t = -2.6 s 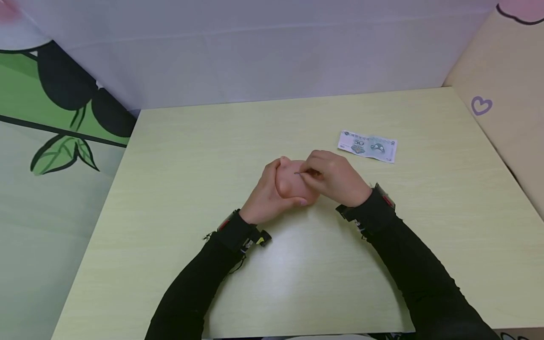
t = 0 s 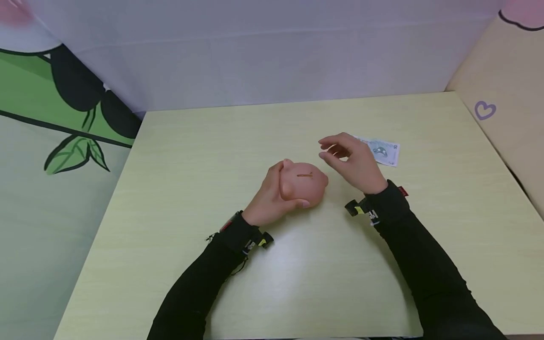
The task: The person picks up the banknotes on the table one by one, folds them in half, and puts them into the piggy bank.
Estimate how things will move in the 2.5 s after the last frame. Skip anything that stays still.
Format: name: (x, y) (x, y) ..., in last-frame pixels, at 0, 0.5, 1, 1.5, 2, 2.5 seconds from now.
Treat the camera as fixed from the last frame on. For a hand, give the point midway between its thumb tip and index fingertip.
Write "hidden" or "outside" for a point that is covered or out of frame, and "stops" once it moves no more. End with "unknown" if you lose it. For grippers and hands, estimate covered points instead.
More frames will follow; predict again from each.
green and white 50 banknote: (377, 151) (377, 151) (377, 151) (377, 151) (377, 151) (378, 130)
left hand: (291, 182) (288, 187) (293, 179) (296, 170) (296, 170) unknown
right hand: (312, 150) (346, 138) (373, 128) (386, 124) (386, 130) (385, 134)

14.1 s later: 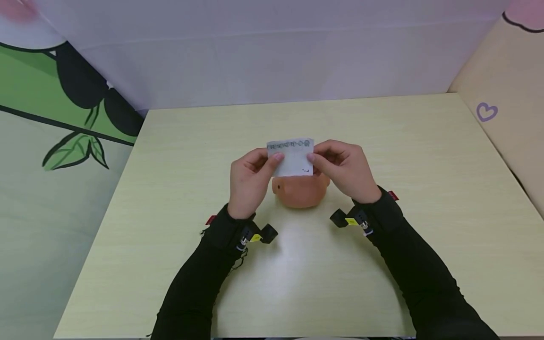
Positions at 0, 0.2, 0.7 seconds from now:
green and white 50 banknote: (291, 158) (290, 157) (298, 149)

